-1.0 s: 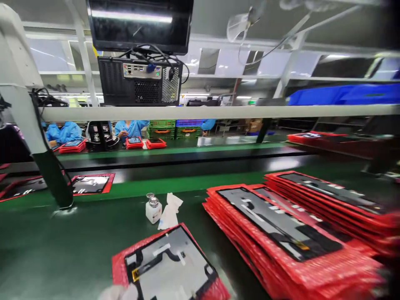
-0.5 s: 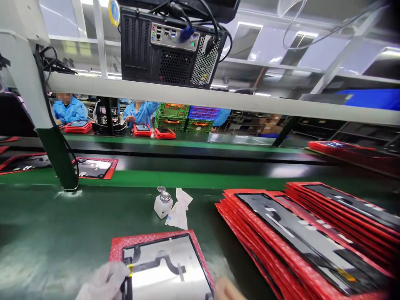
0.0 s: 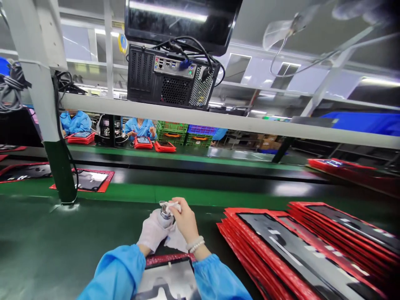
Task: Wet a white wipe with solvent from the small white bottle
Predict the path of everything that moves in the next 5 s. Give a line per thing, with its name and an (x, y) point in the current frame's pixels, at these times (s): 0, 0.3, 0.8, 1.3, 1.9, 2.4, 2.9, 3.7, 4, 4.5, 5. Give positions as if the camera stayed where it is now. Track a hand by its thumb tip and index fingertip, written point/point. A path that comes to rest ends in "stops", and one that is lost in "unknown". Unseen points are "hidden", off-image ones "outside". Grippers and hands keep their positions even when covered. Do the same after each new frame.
small white wipe: (174, 206) (161, 209) (159, 208) stops
right hand: (173, 206)/(170, 200) (166, 217)/(159, 212) (160, 219)/(158, 207) stops

